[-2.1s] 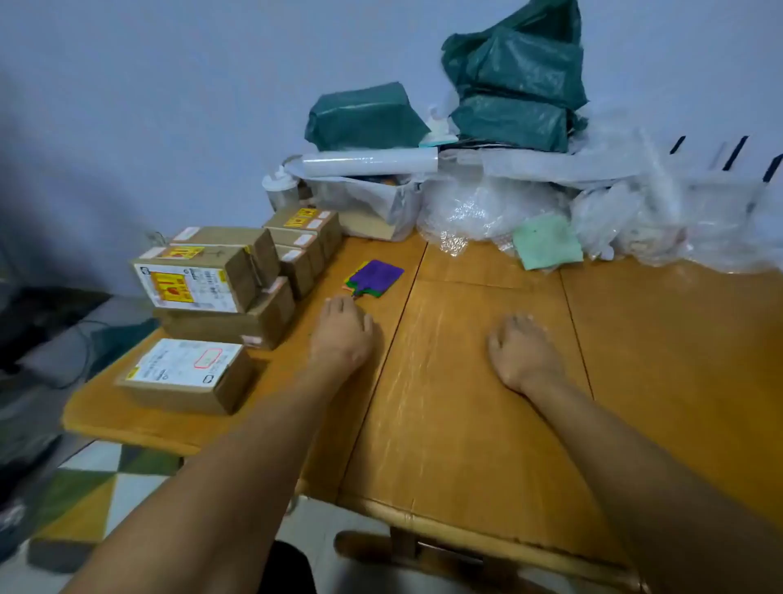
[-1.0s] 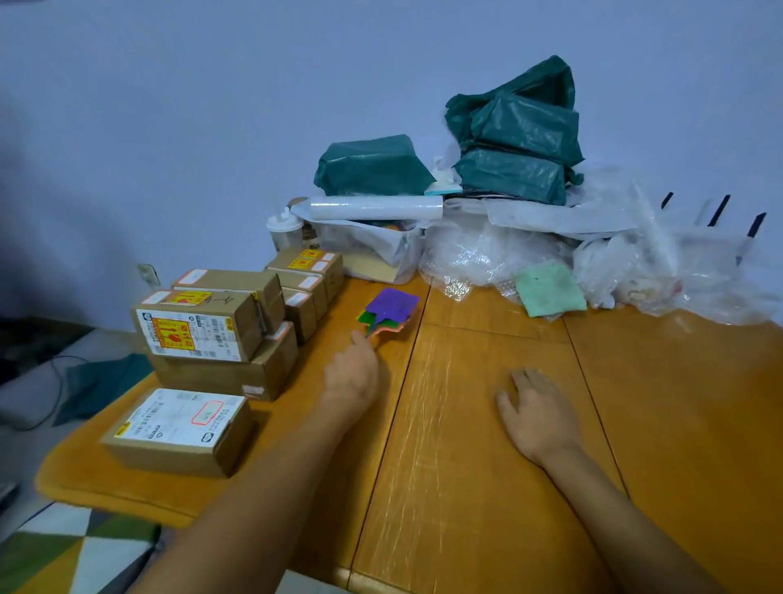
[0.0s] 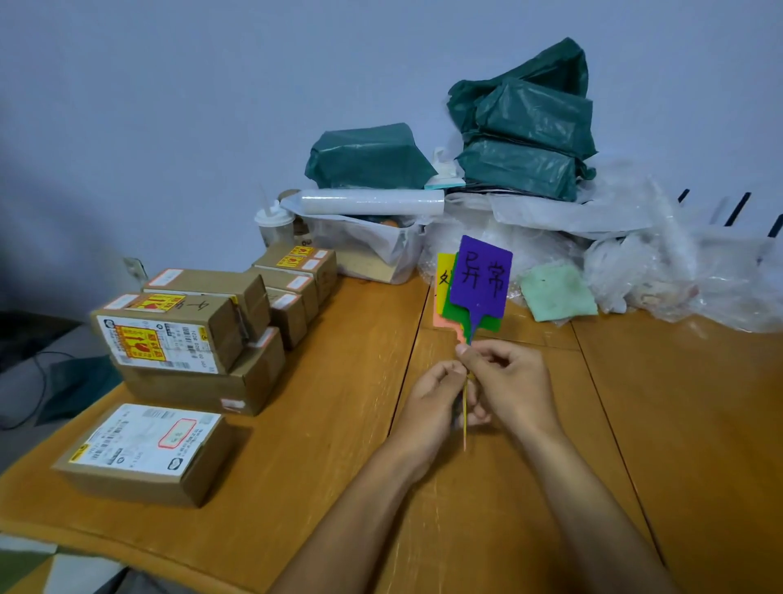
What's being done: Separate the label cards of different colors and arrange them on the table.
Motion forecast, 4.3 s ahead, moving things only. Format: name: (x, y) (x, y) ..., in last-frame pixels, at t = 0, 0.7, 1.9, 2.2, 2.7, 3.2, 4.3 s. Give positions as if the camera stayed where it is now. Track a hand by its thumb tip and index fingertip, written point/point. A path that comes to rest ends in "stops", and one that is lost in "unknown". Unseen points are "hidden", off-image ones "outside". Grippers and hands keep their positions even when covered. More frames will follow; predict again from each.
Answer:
purple label card: (481, 277) (502, 276) outside outside outside stops
green label card: (458, 312) (450, 295) (605, 336) (622, 340) (621, 337) (568, 334) (667, 392)
yellow label card: (444, 282) hidden hidden hidden hidden (519, 317) (562, 353)
pink label card: (442, 322) hidden (586, 341) (606, 345) (599, 343) (541, 370) (573, 399)
left hand: (462, 367)/(473, 377) (458, 370)/(457, 382) (590, 426)/(607, 452) (605, 430)/(623, 457) (608, 431)/(623, 455) (558, 428)/(578, 448) (561, 450)/(573, 475)
right hand: (461, 346)/(458, 359) (469, 342)/(474, 356) outside outside (706, 394)/(698, 405) (549, 407)/(559, 412) (668, 427)/(666, 437)

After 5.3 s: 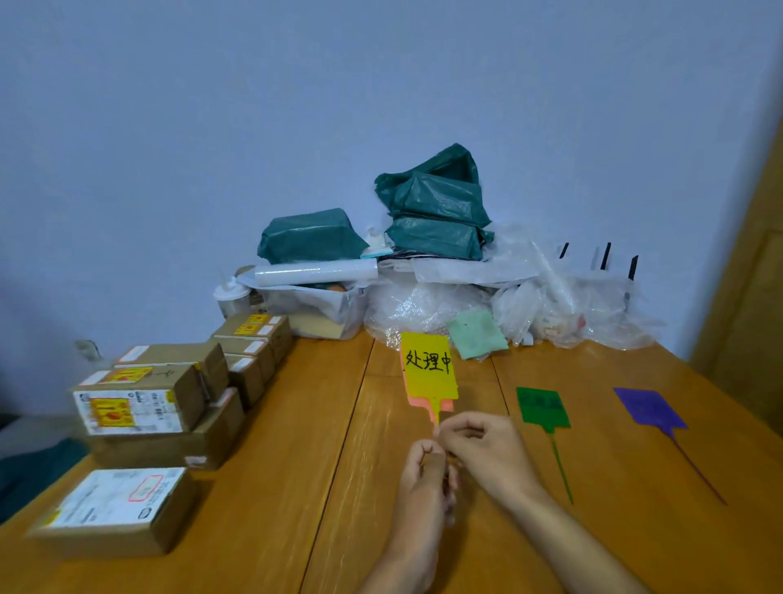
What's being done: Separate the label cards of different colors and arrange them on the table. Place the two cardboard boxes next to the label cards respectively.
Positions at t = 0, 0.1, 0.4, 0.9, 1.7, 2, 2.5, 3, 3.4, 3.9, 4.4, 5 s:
yellow label card: (429, 366) (426, 369) (422, 352) (422, 378) (416, 399) stops
pink label card: (427, 402) (416, 401) (401, 390) (318, 384) (316, 373) (321, 380) (317, 386) stops
flat cardboard box with white shipping label: (116, 509) (116, 509) (116, 509) (116, 509) (116, 509) (116, 509) (116, 509) (116, 509) (140, 503) (132, 528) (154, 521) (264, 480)
narrow box with fragile stickers marked 4-4: (138, 399) (138, 399) (138, 399) (138, 399) (138, 399) (138, 399) (138, 399) (138, 399) (155, 399) (157, 405) (278, 409) (381, 409)
left hand: (439, 446)/(448, 465) (429, 447)/(441, 462) (406, 455)/(416, 464) (317, 450)/(330, 457) (296, 403)/(309, 414) (301, 405)/(306, 411) (294, 451)/(294, 430) (123, 512)/(55, 488) (166, 511)/(69, 491) (159, 555)/(69, 508) outside/(82, 495) (271, 592)/(214, 443)
right hand: (440, 439)/(432, 440) (432, 437)/(425, 440) (419, 421)/(414, 425) (415, 420)/(409, 424) (423, 431)/(426, 454) (417, 435)/(425, 456) (418, 428)/(417, 451) (115, 409)/(146, 345) (150, 410)/(168, 360) (147, 428)/(173, 364) (271, 467)/(290, 404) (371, 478)/(418, 429)

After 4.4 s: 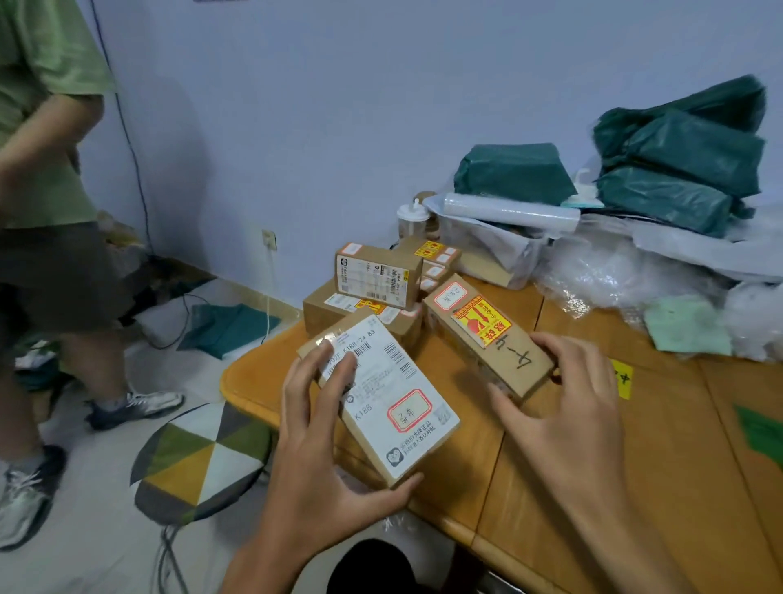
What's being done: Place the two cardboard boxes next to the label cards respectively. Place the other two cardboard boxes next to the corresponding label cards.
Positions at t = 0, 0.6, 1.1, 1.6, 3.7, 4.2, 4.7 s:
flat cardboard box with white shipping label: (383, 396) (528, 408) (590, 427) (619, 423) hidden hidden hidden
narrow box with fragile stickers marked 4-4: (487, 337) (619, 373) (664, 402) (709, 417) (782, 520) stops
left hand: (419, 473)/(356, 355) (546, 511)/(498, 351) (605, 541)/(560, 361) (636, 532)/(584, 358) unknown
right hand: (495, 390)/(530, 337) (639, 444)/(722, 415) (694, 479)/outside (737, 505)/outside outside/(601, 575) (412, 316)/(453, 277) (388, 285)/(409, 256)

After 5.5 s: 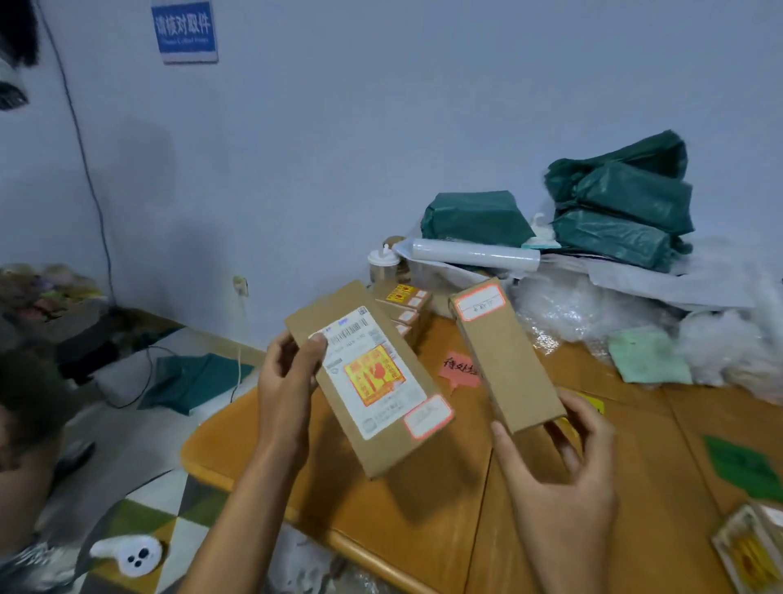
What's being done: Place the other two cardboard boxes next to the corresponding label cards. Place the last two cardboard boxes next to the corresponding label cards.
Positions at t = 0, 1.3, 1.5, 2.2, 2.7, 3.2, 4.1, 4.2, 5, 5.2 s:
narrow box with side shipping label: (505, 355) outside outside outside outside stops
large cardboard box with fragile sticker: (368, 376) (591, 482) (676, 486) (739, 502) outside outside stops
left hand: (320, 339)/(316, 335) (586, 413)/(580, 407) (674, 410)/(661, 417) (751, 434)/(759, 453) outside (766, 529)/(782, 558) (343, 319)/(331, 321) (353, 318)/(339, 322) (369, 320)/(336, 323) (358, 324)/(348, 330)
right hand: (491, 434)/(555, 391) outside outside outside outside outside (393, 356)/(427, 320) (390, 348)/(420, 313) (392, 317)/(401, 307) (402, 318)/(394, 321)

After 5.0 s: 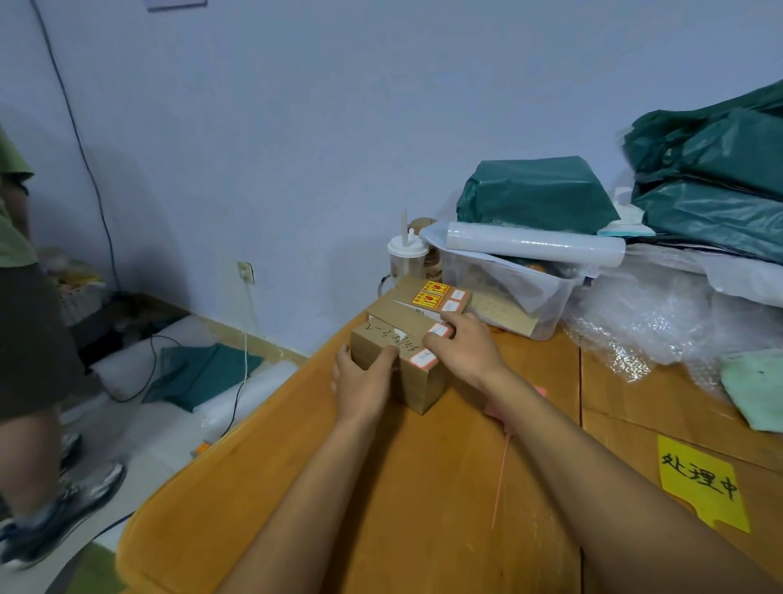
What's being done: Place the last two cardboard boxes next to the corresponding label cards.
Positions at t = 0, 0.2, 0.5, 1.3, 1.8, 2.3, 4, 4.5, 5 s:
narrow box with handwritten numbers: (396, 360) (391, 365) (379, 368) (520, 403) (549, 463) outside outside stops
narrow plain box with small red-edged label: (410, 325) (414, 334) (415, 343) (593, 411) (627, 481) outside outside stops
left hand: (393, 338)/(349, 336) (379, 343)/(365, 347) (355, 356)/(358, 346) (486, 406)/(478, 359) (526, 471)/(523, 429) outside unknown
right hand: (426, 334)/(437, 315) (440, 334)/(428, 337) (443, 353)/(431, 338) (686, 534)/(684, 469) outside/(742, 578) outside unknown

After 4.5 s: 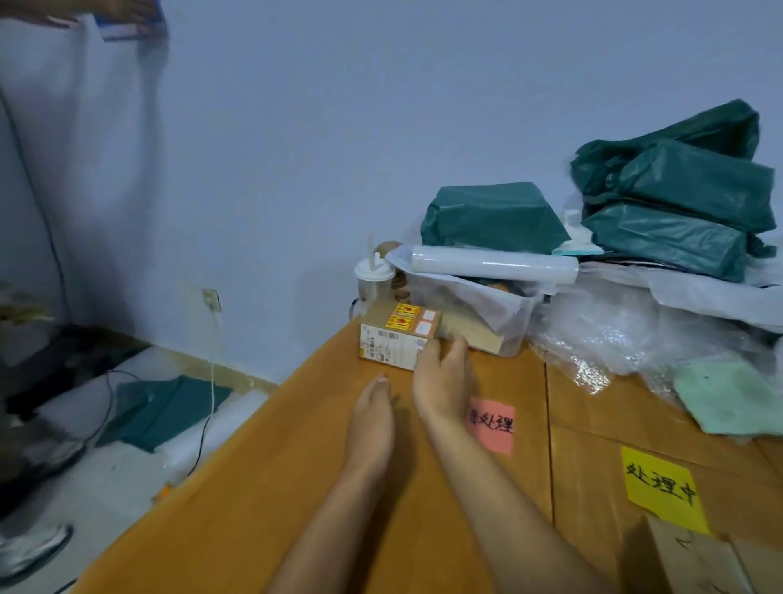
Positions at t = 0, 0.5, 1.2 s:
small narrow box with yellow fragile sticker: (395, 339) (392, 340) (424, 389)
small narrow box with yellow fragile sticker: (406, 314) (399, 311) (478, 384)
left hand: (384, 379)/(388, 374) (394, 350)/(400, 342) (427, 417)/(412, 363)
right hand: (441, 338)/(453, 331) (419, 313)/(420, 316) (498, 387)/(497, 377)

